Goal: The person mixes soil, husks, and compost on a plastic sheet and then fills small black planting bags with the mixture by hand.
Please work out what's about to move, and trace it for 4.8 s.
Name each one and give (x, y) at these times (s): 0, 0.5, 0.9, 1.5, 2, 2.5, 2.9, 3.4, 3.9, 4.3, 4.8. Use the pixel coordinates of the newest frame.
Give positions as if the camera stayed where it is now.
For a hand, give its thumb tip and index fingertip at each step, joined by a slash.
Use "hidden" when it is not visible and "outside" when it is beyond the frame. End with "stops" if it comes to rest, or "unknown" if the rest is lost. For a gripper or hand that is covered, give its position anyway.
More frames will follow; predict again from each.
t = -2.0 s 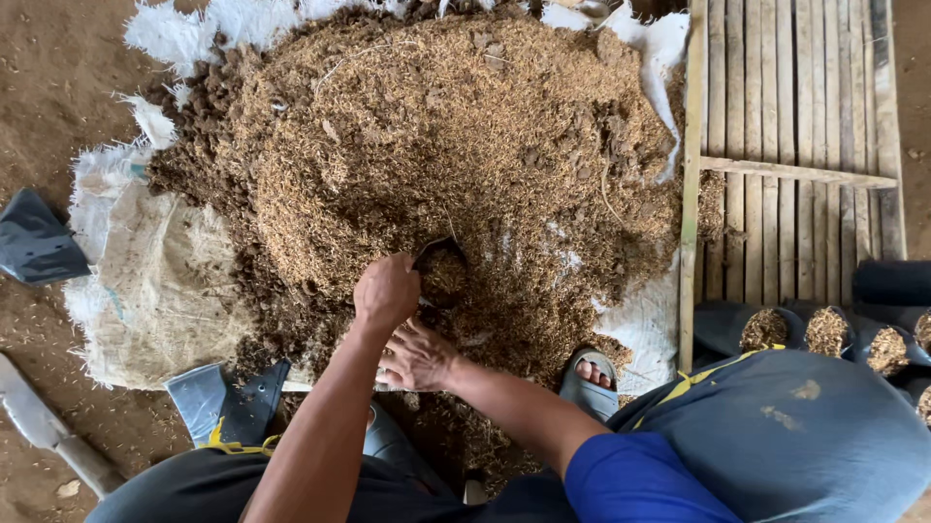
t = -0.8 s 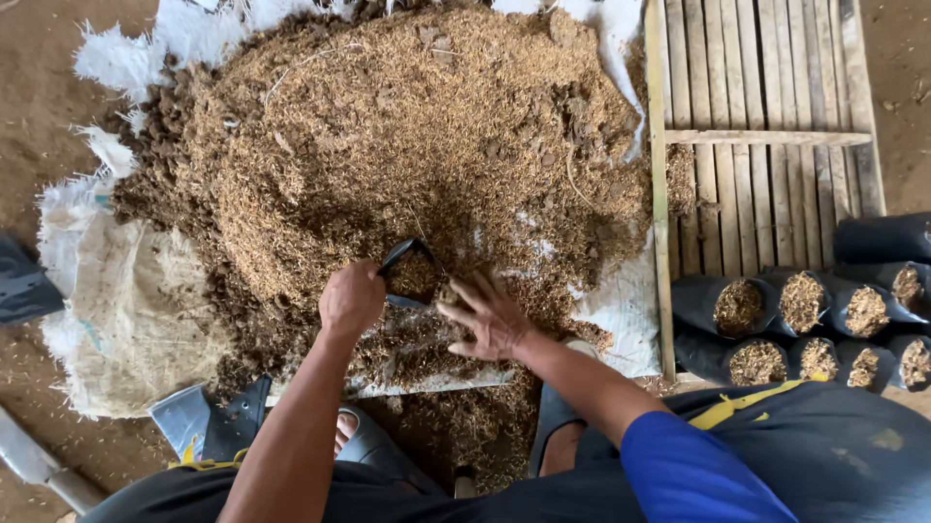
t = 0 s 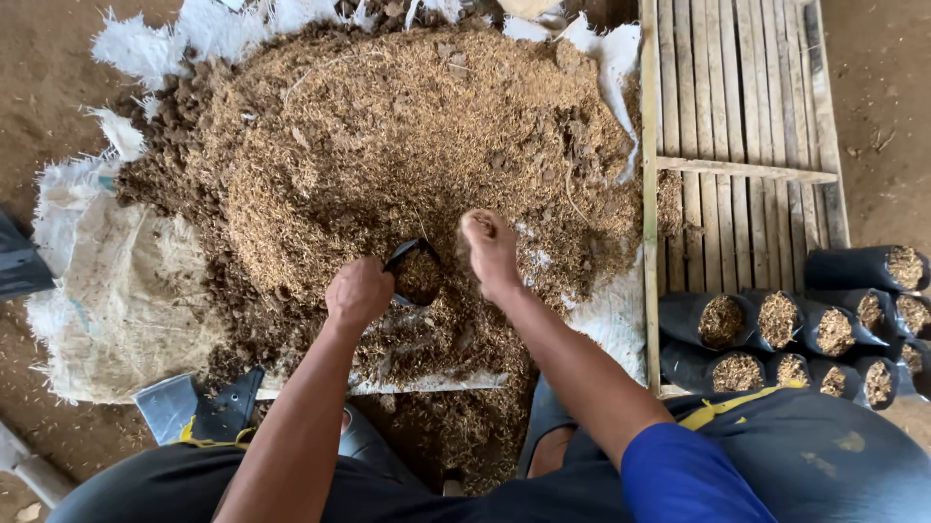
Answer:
black planting bag filled with soil mix: (415, 273) (407, 274) (409, 274) (421, 280) (418, 283) (420, 286) (417, 290) (416, 288) (411, 294) stops
left hand: (386, 282)/(385, 284) (384, 279)/(381, 288) (377, 277)/(379, 288) (385, 282)/(386, 292) (394, 281)/(391, 284) (397, 290)/(391, 298) (386, 306)/(380, 304) (391, 303)/(382, 308) (379, 316)/(377, 327) (382, 302)/(368, 307) (370, 309)/(365, 308)
right hand: (462, 220)/(463, 221) (418, 232)/(397, 242) (426, 246)/(432, 240) (448, 262)/(458, 275) (445, 269)/(450, 266) (447, 276)/(454, 276) (447, 271)/(453, 284) (445, 280)/(461, 294) (441, 284)/(454, 294) (439, 295)/(453, 305) (432, 283)/(438, 294)

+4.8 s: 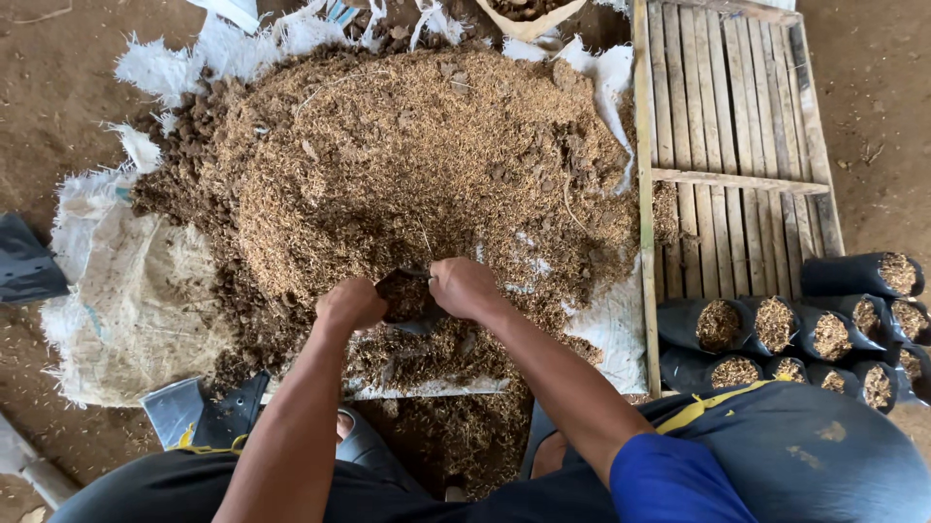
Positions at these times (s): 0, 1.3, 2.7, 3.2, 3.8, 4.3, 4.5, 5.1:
black planting bag filled with soil mix: (407, 298) (400, 274) (410, 270) stops
left hand: (375, 311)/(370, 311) (370, 281)/(367, 295) (402, 281)/(388, 295) (390, 294)/(381, 302) (396, 287)/(384, 297) (391, 291)/(382, 297) (385, 269)/(378, 276) (388, 286)/(383, 289)
right hand: (435, 285)/(441, 296) (433, 265)/(442, 281) (437, 289)/(447, 300) (434, 262)/(437, 268) (435, 266)/(440, 270) (437, 265)/(445, 278) (434, 257)/(444, 273) (440, 259)/(441, 269)

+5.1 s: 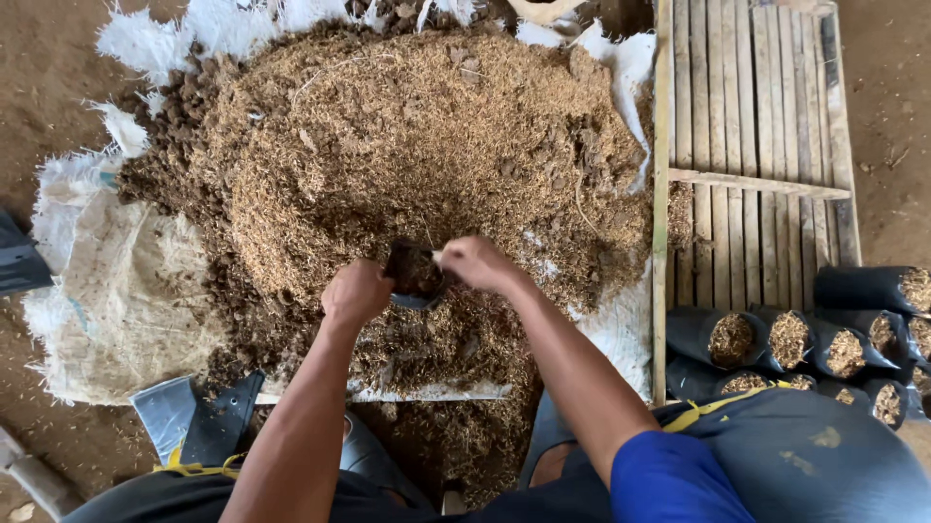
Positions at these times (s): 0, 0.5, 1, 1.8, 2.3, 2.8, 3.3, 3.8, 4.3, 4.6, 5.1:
left hand: (389, 288)/(383, 291) (387, 297)/(385, 298) (379, 294)/(381, 292) (385, 289)/(383, 288) (389, 289)/(389, 289) (387, 270)/(376, 262) (410, 289)/(396, 277) (424, 289)/(400, 263) (400, 264)/(395, 270) (402, 281)/(390, 277) (394, 284)/(391, 288)
right hand: (445, 264)/(445, 274) (424, 235)/(423, 200) (439, 339)/(446, 305) (459, 248)/(454, 243) (434, 246)/(409, 250) (434, 272)/(426, 252) (455, 257)/(446, 258) (415, 293)/(444, 274) (451, 272)/(446, 272) (449, 282)/(453, 283) (444, 283)/(455, 303)

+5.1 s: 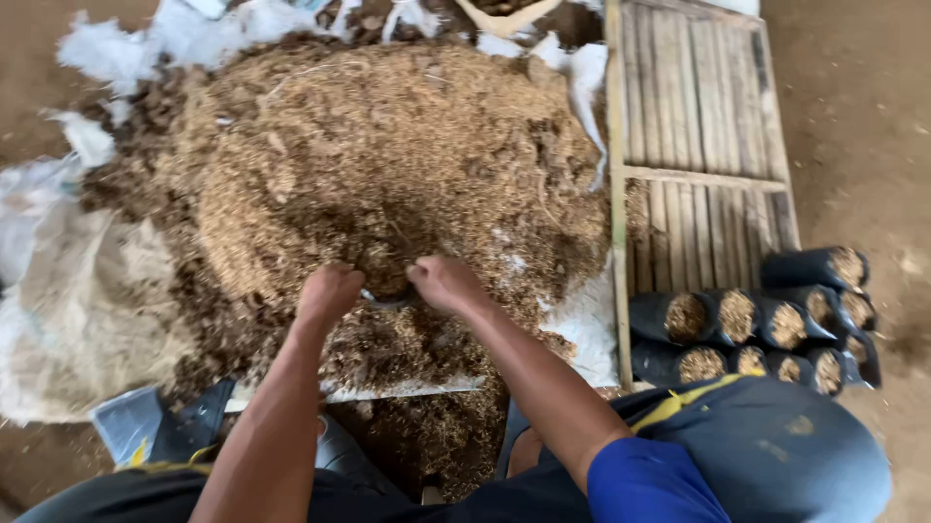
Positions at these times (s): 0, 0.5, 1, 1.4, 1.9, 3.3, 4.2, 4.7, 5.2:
black planting bag filled with soil mix: (384, 278) (389, 280) (462, 236) (644, 197) (774, 235) (771, 272) stops
white woven plastic sheet: (412, 388) (412, 388) (412, 388) (412, 388) (412, 388) (412, 388) (412, 388) (431, 385) (445, 382)
left hand: (365, 281)/(362, 287) (369, 283)/(362, 281) (437, 236)/(430, 248) (638, 193)/(615, 190) (768, 233)/(757, 226) (636, 245)/(642, 218) (239, 281)/(224, 274) (422, 378)/(415, 397) (411, 402)/(395, 406)
right hand: (412, 273)/(424, 293) (421, 276)/(417, 289) (502, 235)/(506, 255) (680, 195)/(674, 209) (832, 235)/(809, 234) (847, 253)/(851, 221) (542, 297)/(554, 293) (558, 324)/(574, 322) (496, 372)/(488, 384)

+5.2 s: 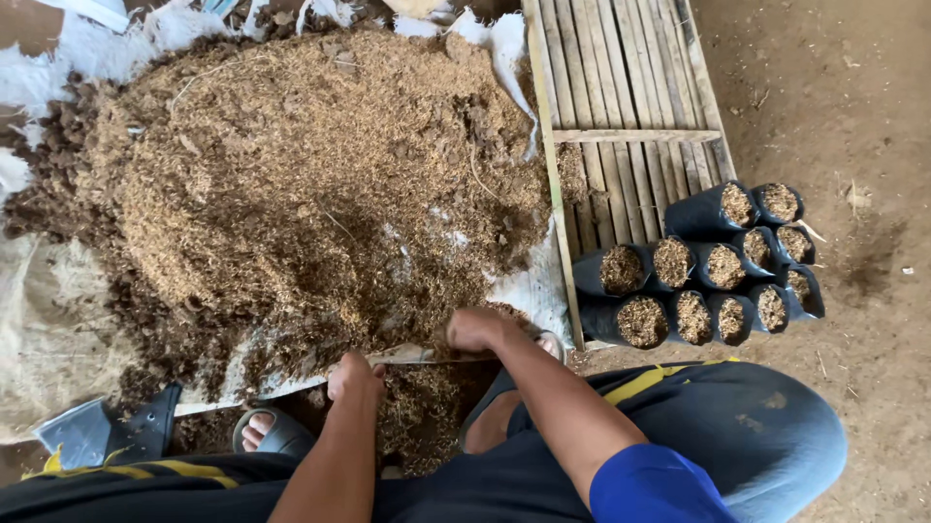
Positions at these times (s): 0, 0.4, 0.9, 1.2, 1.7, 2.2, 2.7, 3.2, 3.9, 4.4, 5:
flat black planting bag with holes: (144, 426) (144, 426) (144, 426) (144, 426) (144, 426) (144, 426) (129, 468) (56, 453) (123, 107) (200, 105) (141, 83)
white woven plastic sheet: (403, 354) (386, 364) (321, 389) (324, 377) stops
left hand: (383, 382)/(368, 389) (344, 342)/(322, 366) (86, 284)/(95, 269) outside (146, 518)/outside (152, 472)/(125, 483) (130, 476)/(128, 475) (35, 481)/(52, 494) (76, 78)/(82, 89) (184, 116)/(193, 115) (62, 61)/(88, 60)
right hand: (453, 340)/(448, 352) (447, 291)/(475, 275) (391, 346)/(389, 354) (362, 279)/(354, 259) (402, 283)/(395, 279) (409, 277)/(403, 274) (400, 255)/(394, 252) (410, 251)/(401, 246) (245, 57)/(260, 159) (213, 109)/(215, 113) (242, 130)/(236, 123)

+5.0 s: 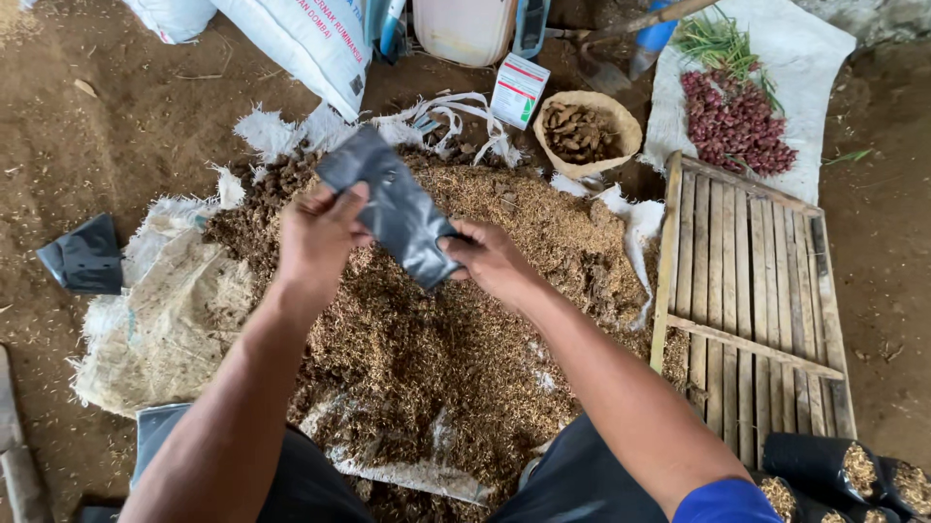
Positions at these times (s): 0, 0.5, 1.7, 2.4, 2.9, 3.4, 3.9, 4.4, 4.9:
flat black planting bag with holes: (393, 206) (182, 390) (240, 436) (240, 436) (240, 436) (240, 436) hidden hidden hidden
empty black planting bag: hidden hidden outside (376, 234) (390, 261) (428, 303) (417, 282) (416, 279) (328, 280)
left hand: (360, 186)/(371, 185) (140, 394)/(143, 404) outside (308, 199)/(268, 155) (318, 245)/(282, 205) (408, 266)/(377, 246) (373, 282)/(380, 264) (391, 256)/(432, 266) (311, 256)/(316, 252)
right hand: (441, 255)/(435, 245) (486, 250)/(479, 254) (483, 275)/(476, 273) (420, 276)/(422, 199) (441, 258)/(409, 227) (453, 278)/(446, 244) (460, 274)/(443, 240) (444, 281)/(430, 262) (373, 276)/(376, 268)

